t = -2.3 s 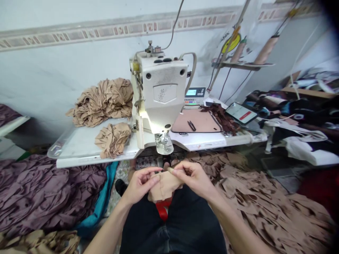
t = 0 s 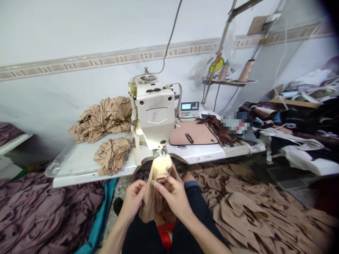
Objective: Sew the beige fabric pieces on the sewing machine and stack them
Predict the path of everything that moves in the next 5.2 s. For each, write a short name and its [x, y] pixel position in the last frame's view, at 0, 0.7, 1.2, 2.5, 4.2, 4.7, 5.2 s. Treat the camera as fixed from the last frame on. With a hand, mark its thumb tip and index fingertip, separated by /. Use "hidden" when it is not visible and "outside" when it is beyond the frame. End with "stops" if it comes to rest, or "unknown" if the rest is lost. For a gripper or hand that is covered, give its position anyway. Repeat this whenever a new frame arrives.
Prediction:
beige fabric piece: [159, 180] [175, 234] [167, 206] [166, 175] [163, 205] [168, 219] [163, 198]
left hand: [149, 183]/[149, 190] [173, 220]/[170, 227] [158, 191]/[163, 191] [157, 154]/[153, 157] [161, 205]/[159, 195] [163, 208]/[161, 212] [155, 189]/[159, 191]
right hand: [155, 183]/[157, 185] [179, 225]/[183, 227] [173, 189]/[176, 199] [175, 157]/[176, 163] [154, 214]/[159, 223] [170, 206]/[171, 210] [170, 184]/[170, 191]

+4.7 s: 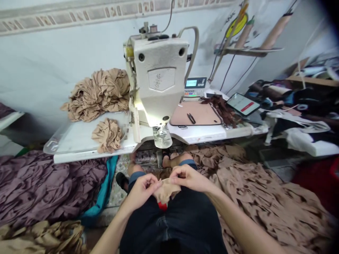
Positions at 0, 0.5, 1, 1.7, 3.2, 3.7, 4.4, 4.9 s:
beige fabric piece: [166, 190] [163, 173] [166, 163] [166, 155] [175, 201] [163, 179] [166, 158] [170, 152]
left hand: [162, 182]/[160, 185] [154, 165]/[159, 168] [157, 143]/[153, 149] [157, 132]/[152, 134] [169, 190]/[166, 198] [155, 170]/[160, 173] [156, 141]/[152, 143] [159, 132]/[153, 132]
right hand: [169, 181]/[170, 184] [170, 161]/[170, 168] [172, 140]/[173, 147] [175, 134]/[176, 140] [175, 190]/[178, 194] [172, 167]/[172, 174] [174, 137]/[176, 145] [178, 131]/[177, 138]

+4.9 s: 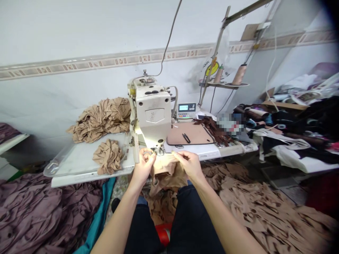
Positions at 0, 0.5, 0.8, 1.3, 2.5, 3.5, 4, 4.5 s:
beige fabric piece: [167, 171] [169, 182] [172, 180] [225, 209] hidden hidden hidden hidden
beige fabric piece: [109, 155] [109, 155] [108, 154] [97, 152] [164, 204] [162, 175] [161, 173] [152, 173]
left hand: [157, 152]/[151, 152] [143, 177]/[144, 173] [111, 164]/[108, 164] [83, 147]/[81, 150] [157, 194]/[161, 191] [155, 154]/[150, 156] [151, 155]/[149, 156] [142, 168]/[142, 171]
right hand: [173, 151]/[173, 157] [185, 176]/[191, 188] [185, 177]/[189, 190] [222, 181]/[223, 181] [166, 190]/[170, 198] [168, 153]/[172, 161] [172, 157]/[173, 161] [156, 179]/[157, 180]

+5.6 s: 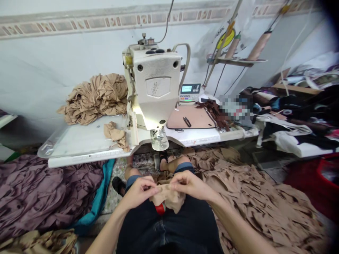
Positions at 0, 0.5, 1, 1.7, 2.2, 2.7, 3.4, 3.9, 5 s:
beige fabric piece: [168, 197] [161, 180] [163, 162] [162, 159] [167, 164] [224, 179] hidden hidden hidden
beige fabric piece: [116, 134] [116, 134] [116, 134] [116, 134] [114, 137] [108, 142] [145, 193] [169, 202] [159, 182]
left hand: [161, 189]/[159, 194] [154, 169]/[157, 170] [154, 145]/[150, 148] [149, 140]/[148, 142] [114, 140]/[112, 142] [95, 137]/[96, 139] [117, 173]/[117, 176] [172, 212]/[170, 201] [150, 171]/[157, 169]
right hand: [169, 186]/[170, 190] [168, 166]/[170, 173] [169, 141]/[171, 147] [174, 144]/[174, 150] [182, 160]/[182, 170] [227, 155]/[231, 154] [162, 183]/[166, 185] [165, 212]/[178, 205] [167, 166]/[169, 172]

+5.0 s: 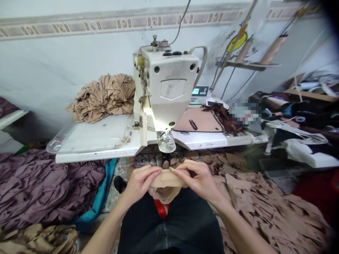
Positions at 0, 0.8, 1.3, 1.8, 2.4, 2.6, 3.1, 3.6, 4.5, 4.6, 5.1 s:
beige fabric piece: [166, 184] [169, 161] [170, 160] [154, 158] [164, 191] [169, 205] [172, 193] [172, 175] [173, 156] [173, 156] [165, 163]
left hand: [157, 172]/[163, 170] [160, 142]/[156, 143] [160, 137]/[157, 138] [144, 149]/[141, 153] [151, 169]/[149, 173] [166, 186]/[164, 193] [162, 182]/[164, 176] [160, 162]/[162, 167] [162, 138]/[156, 137] [163, 137]/[156, 135] [151, 150]/[150, 154]
right hand: [175, 169]/[176, 175] [177, 139]/[179, 146] [179, 139]/[180, 146] [172, 164]/[171, 174] [160, 191]/[167, 192] [162, 210]/[167, 210] [172, 178]/[174, 182] [176, 157]/[175, 162] [179, 135]/[179, 142] [179, 135]/[179, 141] [182, 153]/[181, 162]

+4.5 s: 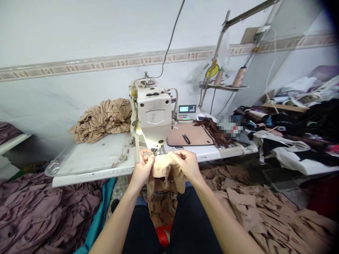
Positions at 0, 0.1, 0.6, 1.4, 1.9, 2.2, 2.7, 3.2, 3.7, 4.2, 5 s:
beige fabric piece: [165, 171] [165, 172] [160, 179] [170, 203] [173, 226] [167, 204] [163, 184] [162, 175] [161, 173] [164, 179] [176, 212]
left hand: [156, 155]/[151, 154] [156, 154]/[151, 153] [147, 167]/[146, 171] [155, 206]/[156, 205] [169, 216]/[164, 221] [161, 197]/[151, 195] [153, 176]/[151, 178] [152, 165]/[150, 169] [146, 168]/[149, 165] [146, 176]/[154, 169] [160, 202]/[158, 201]
right hand: [170, 152]/[172, 157] [170, 151]/[172, 157] [176, 168]/[177, 178] [177, 190]/[179, 199] [171, 210]/[173, 214] [170, 184]/[173, 189] [168, 165]/[167, 169] [171, 158]/[168, 162] [172, 159]/[169, 161] [182, 165]/[172, 162] [184, 191]/[186, 194]

